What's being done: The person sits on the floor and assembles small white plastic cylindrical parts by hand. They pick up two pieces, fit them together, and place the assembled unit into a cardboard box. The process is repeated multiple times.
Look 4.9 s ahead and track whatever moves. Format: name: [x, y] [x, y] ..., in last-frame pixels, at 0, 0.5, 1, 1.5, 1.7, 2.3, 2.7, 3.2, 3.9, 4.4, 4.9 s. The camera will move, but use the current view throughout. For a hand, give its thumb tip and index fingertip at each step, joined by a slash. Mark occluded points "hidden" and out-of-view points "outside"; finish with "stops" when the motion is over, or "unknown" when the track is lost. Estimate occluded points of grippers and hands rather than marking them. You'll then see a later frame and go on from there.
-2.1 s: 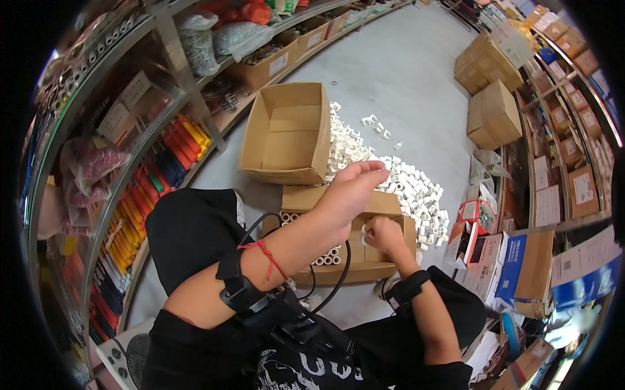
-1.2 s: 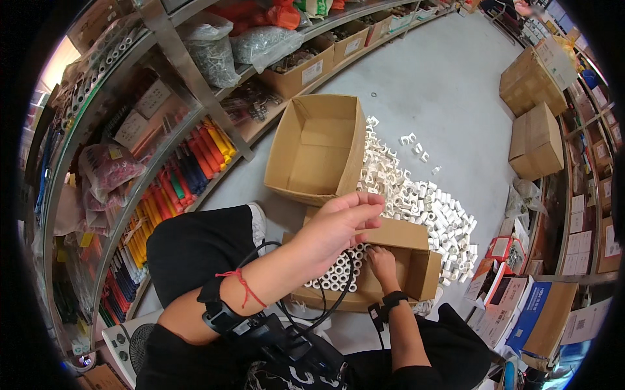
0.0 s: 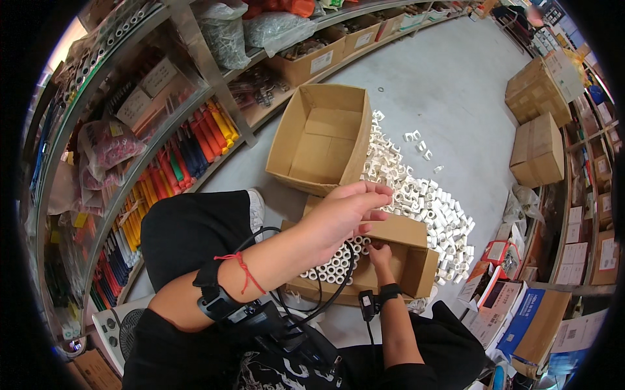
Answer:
white plastic pipe coupling: [367, 249] [369, 253] [370, 252] [366, 254] [368, 254] [363, 254] [366, 256] hidden hidden hidden [417, 258]
left hand: [385, 195]/[390, 196] [385, 196]/[390, 196] [386, 196]/[391, 197] [392, 199]/[395, 199] [395, 200]/[398, 197] [395, 201]/[397, 198] [410, 183]/[412, 179] [384, 167]/[387, 162] [429, 202]/[427, 200] [413, 243]/[417, 237] [411, 245]/[416, 234]
right hand: [366, 244]/[371, 246] [372, 242]/[369, 244] [372, 242]/[369, 243] [364, 250]/[367, 250] [365, 250]/[367, 250] [364, 246]/[365, 247] [364, 255]/[372, 251] [429, 247]/[430, 249] [415, 260]/[420, 259] stops

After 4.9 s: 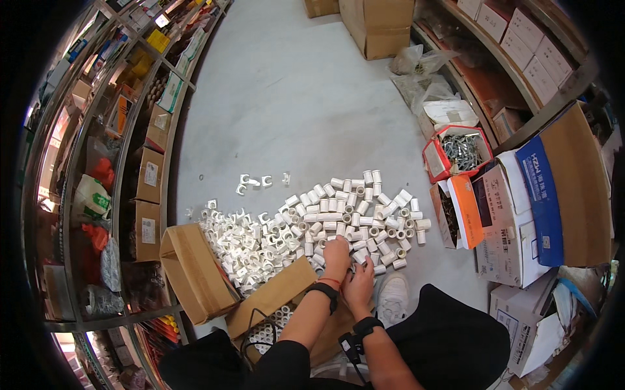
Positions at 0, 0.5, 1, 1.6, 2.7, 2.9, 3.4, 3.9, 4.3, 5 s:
white plastic pipe coupling: [353, 267] [333, 240] outside outside hidden hidden hidden [319, 308] [321, 305] [326, 299]
white plastic pipe coupling: hidden [267, 225] [127, 319] [130, 331] [123, 359] [123, 360] [125, 358] [126, 352] stops
left hand: [346, 255]/[339, 244] [264, 230]/[261, 229] [114, 322]/[126, 311] [120, 336]/[129, 321] [114, 367]/[124, 346] [114, 367]/[124, 346] [115, 365]/[126, 344] [115, 362]/[130, 337] stops
right hand: [351, 272]/[357, 265] [325, 243]/[325, 246] outside outside [335, 297]/[334, 291] [330, 302]/[330, 295] [324, 307]/[328, 302] [317, 311]/[326, 307] [318, 305]/[325, 302] [323, 300]/[325, 297]

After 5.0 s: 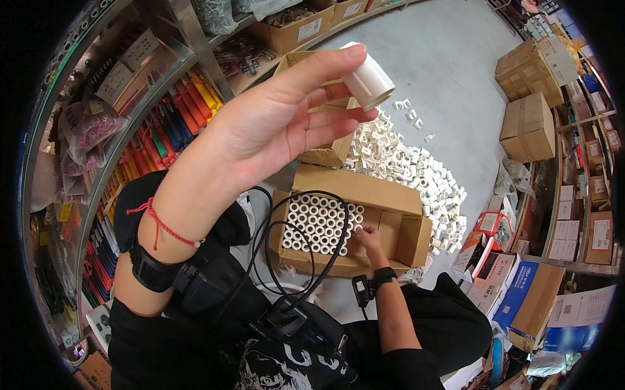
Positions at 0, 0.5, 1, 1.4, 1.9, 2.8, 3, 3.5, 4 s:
white plastic pipe coupling: [358, 229] [357, 229] [484, 181] [466, 229] [472, 222] [455, 218] [452, 218] [448, 223] [452, 224]
white plastic pipe coupling: [365, 77] [388, 88] [475, 226] [449, 245] [430, 217] [413, 215] [412, 215] [411, 215] [414, 223]
left hand: [350, 49]/[354, 67] [392, 68]/[386, 80] [493, 217]/[485, 210] [472, 238]/[471, 241] [465, 221]/[459, 224] [454, 215]/[444, 221] [452, 215]/[442, 222] [448, 217]/[435, 222] [453, 203]/[444, 216]
right hand: [356, 228]/[357, 227] [354, 229]/[354, 226] [476, 196]/[475, 173] [473, 243]/[470, 232] [481, 235]/[483, 225] [457, 234]/[481, 191] [462, 232]/[484, 191] [452, 240]/[466, 215] [461, 238]/[473, 215]

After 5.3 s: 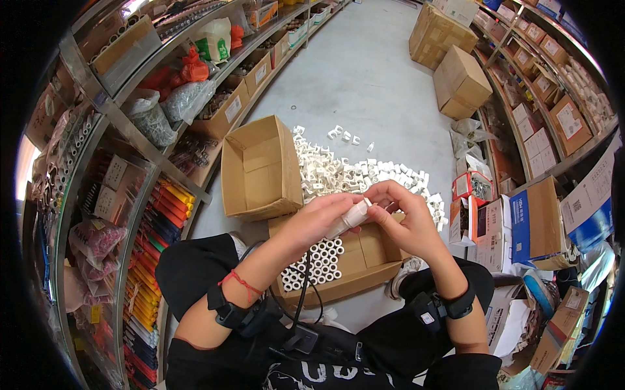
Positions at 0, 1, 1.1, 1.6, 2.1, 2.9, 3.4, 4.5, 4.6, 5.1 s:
white plastic pipe coupling: [356, 213] [354, 202] [352, 199] [359, 200] [350, 187] [346, 182] [347, 183] [366, 208] [367, 208] [372, 209]
white plastic pipe coupling: [336, 228] [338, 226] [336, 224] [347, 224] [349, 216] [354, 209] [353, 212] [364, 241] stops
left hand: [353, 200]/[365, 202] [350, 195]/[362, 192] [346, 192]/[358, 189] [349, 194]/[359, 199] [347, 188]/[357, 191] [343, 183]/[353, 182] [344, 183]/[355, 188] [357, 212]/[372, 218] [359, 213]/[376, 216] [363, 213]/[382, 213]
right hand: [371, 209]/[369, 198] [339, 239]/[360, 178] [336, 237]/[356, 178] [350, 231]/[362, 181] [348, 234]/[370, 177] [354, 224]/[365, 195] [351, 230]/[361, 200] [352, 254]/[372, 188] [351, 257]/[372, 190] [352, 253]/[383, 202]

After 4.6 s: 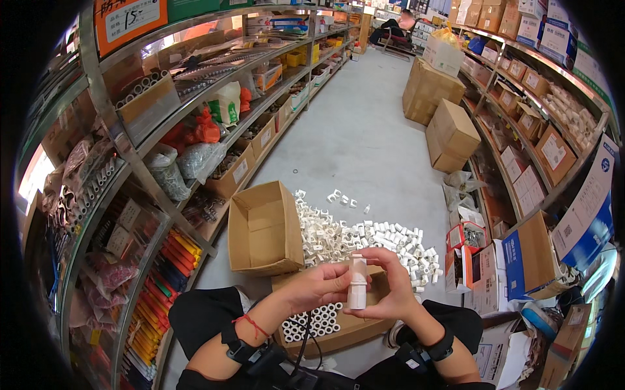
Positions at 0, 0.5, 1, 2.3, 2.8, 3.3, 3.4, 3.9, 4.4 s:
white plastic pipe coupling: [358, 268] [362, 269] [366, 253] [358, 270] [351, 273] [349, 264] [350, 265] [351, 267] [361, 259]
white plastic pipe coupling: [357, 295] [358, 296] [380, 264] [355, 288] [354, 287] [348, 272] [346, 269] [340, 254] [338, 255]
left hand: [352, 273]/[367, 274] [355, 273]/[372, 272] [352, 264]/[355, 248] [338, 247]/[361, 292] [338, 247]/[360, 287] [352, 260]/[349, 266] [352, 266]/[348, 259] [354, 278]/[346, 245] [345, 259]/[340, 249]
right hand: [345, 308]/[362, 254] [346, 305]/[371, 263] [377, 265]/[378, 245] [360, 285]/[358, 267] [355, 284]/[347, 274] [359, 290]/[354, 250] [357, 287]/[355, 250] [352, 282]/[352, 252] [368, 264]/[359, 249]

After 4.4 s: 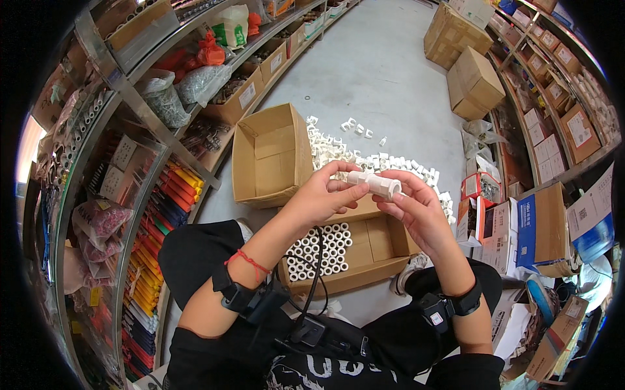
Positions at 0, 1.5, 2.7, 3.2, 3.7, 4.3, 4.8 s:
white plastic pipe coupling: [386, 187] [378, 180] [357, 255] [357, 253] [363, 250] [359, 252] [358, 253]
white plastic pipe coupling: [359, 180] [371, 197] hidden hidden hidden hidden hidden
left hand: [368, 185]/[360, 174] [373, 195]/[371, 198] [350, 175]/[351, 168] [341, 176]/[346, 172] [342, 179]/[346, 174] [340, 180]/[344, 178] [338, 181]/[343, 180]
right hand: [395, 193]/[384, 175] [389, 193]/[390, 186] [358, 261]/[358, 258] [354, 255]/[353, 250] [354, 250]/[358, 252] stops

